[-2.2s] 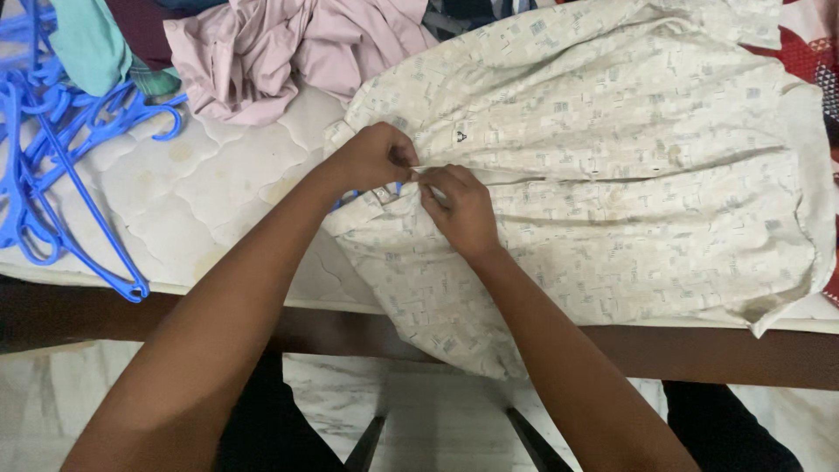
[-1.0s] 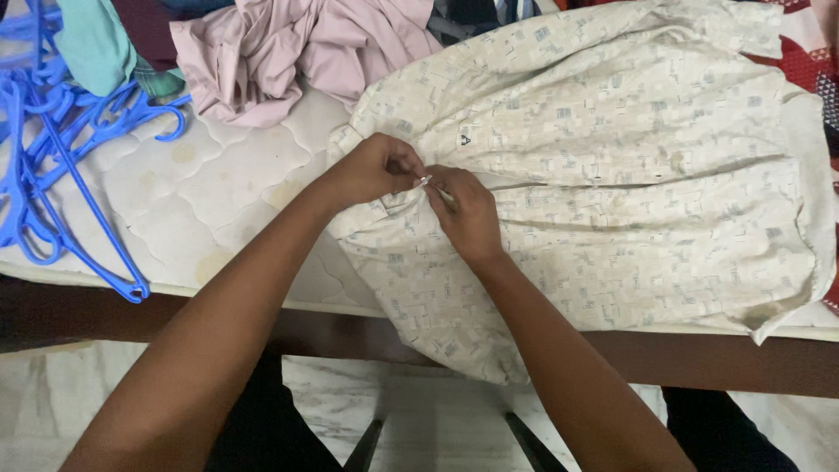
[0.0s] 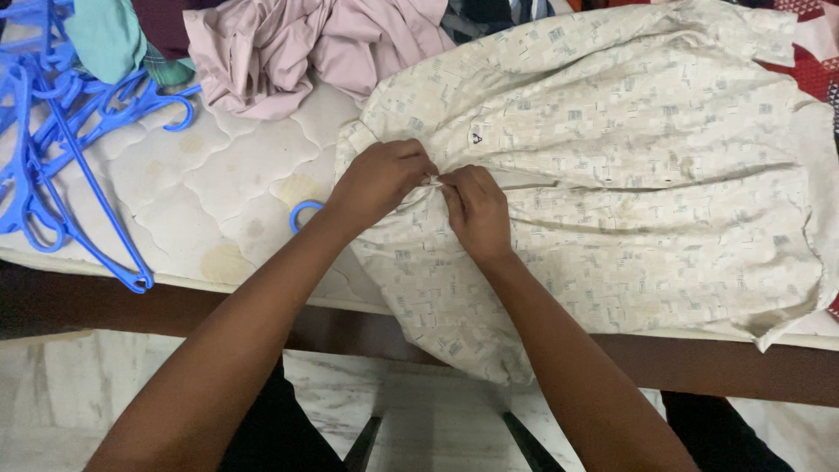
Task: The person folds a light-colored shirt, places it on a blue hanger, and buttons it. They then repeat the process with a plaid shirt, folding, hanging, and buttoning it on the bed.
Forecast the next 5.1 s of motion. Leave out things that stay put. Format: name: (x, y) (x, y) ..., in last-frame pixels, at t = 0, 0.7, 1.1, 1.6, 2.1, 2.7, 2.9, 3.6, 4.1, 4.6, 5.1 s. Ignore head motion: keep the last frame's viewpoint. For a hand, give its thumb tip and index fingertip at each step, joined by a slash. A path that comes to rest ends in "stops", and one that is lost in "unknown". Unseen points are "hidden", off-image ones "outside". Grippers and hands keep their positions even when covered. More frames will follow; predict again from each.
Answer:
left hand: (427, 180)/(431, 176) (424, 194)/(422, 186) (438, 200)/(428, 186) (482, 172)/(482, 167) (490, 176)/(486, 170) (487, 171)/(493, 172) (492, 178)/(494, 172) (496, 173)/(498, 166) (494, 177)/(496, 169) (509, 187)/(502, 181) (536, 174)/(540, 174)
right hand: (445, 185)/(446, 180) (446, 194)/(441, 190) (499, 199)/(497, 190) (487, 203)/(489, 195) (501, 194)/(502, 183) (506, 186)/(506, 175) (504, 182)/(506, 170) (509, 177)/(512, 170) (511, 184)/(513, 177) (552, 205)/(555, 193) (548, 208)/(551, 199)

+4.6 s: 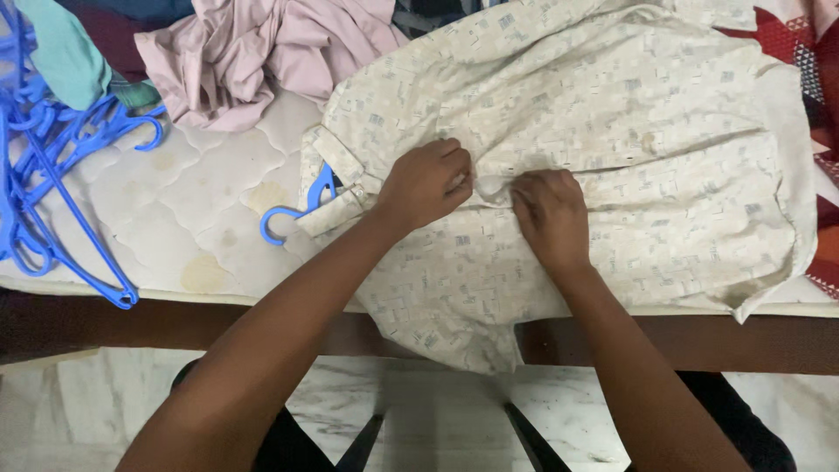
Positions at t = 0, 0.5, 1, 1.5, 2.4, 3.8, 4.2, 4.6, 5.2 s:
cream patterned shirt: (568, 169) (569, 169) (570, 173) (575, 173) (579, 174) (560, 183) (533, 188) (544, 185) (547, 177)
left hand: (468, 182)/(461, 175) (501, 166)/(506, 166) (512, 173)/(513, 167) (516, 170)/(514, 170) (518, 176)/(519, 169) (393, 168)/(408, 129) (342, 170)/(347, 108) (516, 181)/(524, 173) (535, 164)/(536, 162)
right hand: (514, 196)/(515, 185) (514, 200)/(515, 191) (529, 189)/(529, 176) (532, 183)/(531, 171) (535, 176)/(534, 169) (565, 194)/(567, 171) (562, 200)/(563, 189) (562, 196)/(566, 186) (548, 186)/(548, 176)

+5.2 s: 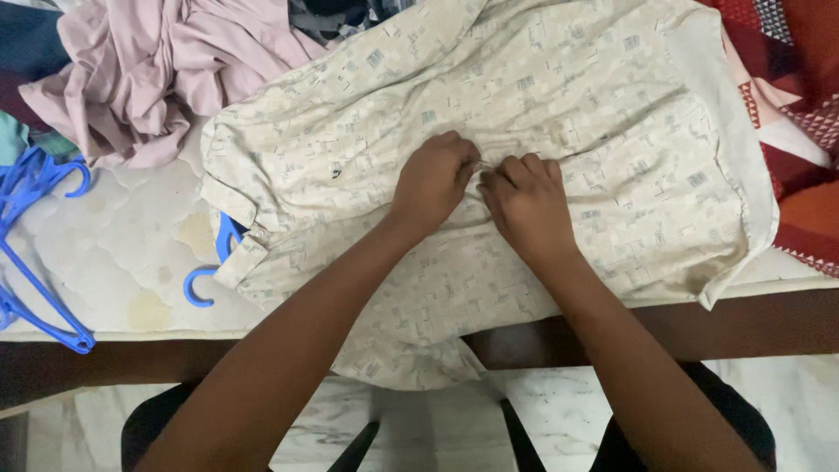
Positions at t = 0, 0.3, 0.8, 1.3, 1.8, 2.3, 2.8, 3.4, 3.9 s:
left hand: (471, 166)/(472, 164) (467, 173)/(466, 164) (481, 176)/(480, 174) (482, 170)/(484, 173) (481, 177)/(487, 173) (483, 183)/(488, 176) (481, 182)/(487, 173) (486, 181)/(484, 175) (508, 189)/(490, 175)
right hand: (487, 191)/(485, 181) (487, 192)/(484, 181) (492, 192)/(490, 176) (496, 188)/(495, 173) (495, 187)/(496, 166) (500, 186)/(501, 175) (504, 188)/(504, 174) (506, 185)/(506, 176) (565, 175)/(553, 163)

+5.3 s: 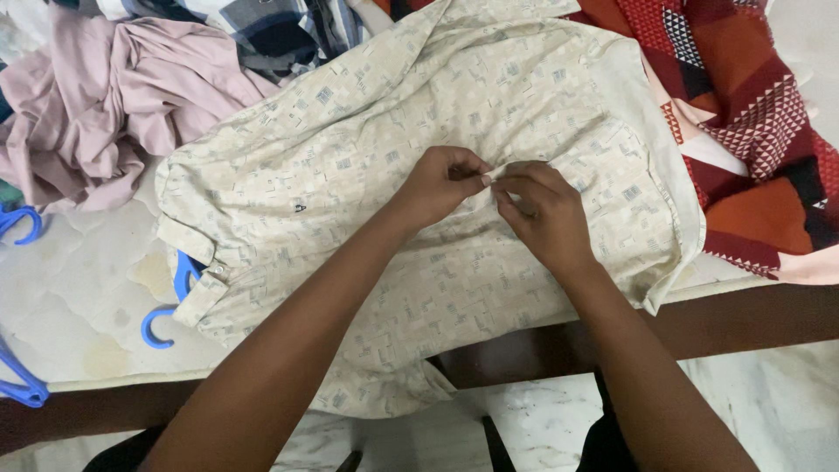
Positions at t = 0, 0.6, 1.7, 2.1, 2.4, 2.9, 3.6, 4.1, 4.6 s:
left hand: (487, 181)/(488, 179) (488, 190)/(491, 184) (487, 207)/(484, 206) (526, 186)/(509, 171) (527, 163)/(525, 158) (535, 167)/(527, 160) (536, 159)/(535, 158) (529, 163)/(536, 160) (538, 168)/(536, 162)
right hand: (498, 198)/(500, 186) (501, 196)/(501, 179) (524, 193)/(518, 169) (553, 189)/(555, 176) (540, 192)/(541, 179) (551, 180)/(550, 165) (549, 174)/(550, 161) (548, 172)/(549, 160) (548, 169)/(548, 147)

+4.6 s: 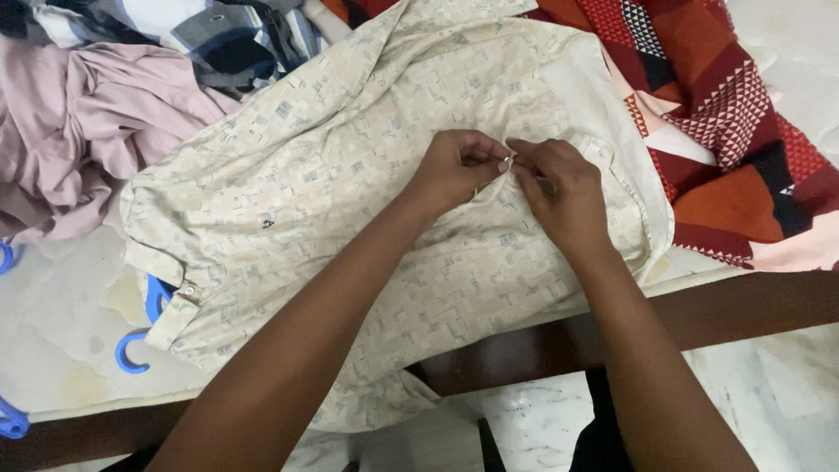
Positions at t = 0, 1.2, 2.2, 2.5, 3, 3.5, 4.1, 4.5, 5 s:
cream patterned shirt: (401, 215) (393, 215) (394, 220) (394, 228) (378, 255) (124, 416) outside outside outside
blue plastic hanger: (155, 298) (155, 298) (155, 298) (143, 290) (64, 238) hidden hidden hidden hidden
left hand: (507, 166)/(506, 161) (504, 164)/(507, 159) (358, 243)/(347, 214) (174, 281)/(117, 261) (129, 246)/(82, 202) unknown
right hand: (515, 168)/(513, 146) (523, 168)/(524, 160) (640, 166)/(633, 146) (629, 173)/(628, 156) (485, 230)/(480, 206) unknown

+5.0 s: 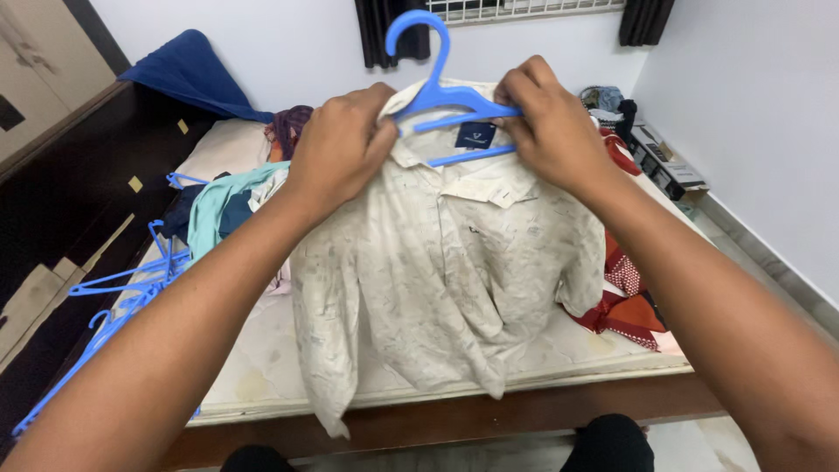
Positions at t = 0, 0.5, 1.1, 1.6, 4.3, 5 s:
cream patterned shirt: (443, 256) (438, 295) (445, 304) (451, 305) (690, 247) (658, 238)
blue plastic hanger: (446, 108) (449, 136) (478, 144) (472, 136) (686, 105) (600, 180)
left hand: (388, 122)/(384, 105) (396, 159)/(385, 138) (390, 195)/(379, 184) (461, 145)/(454, 131) (596, 257)/(599, 249) (364, 250)/(356, 209)
right hand: (501, 118)/(505, 98) (497, 149)/(497, 119) (495, 131)/(522, 117) (481, 124)/(496, 112) (652, 113)/(702, 74) (453, 345)/(485, 284)

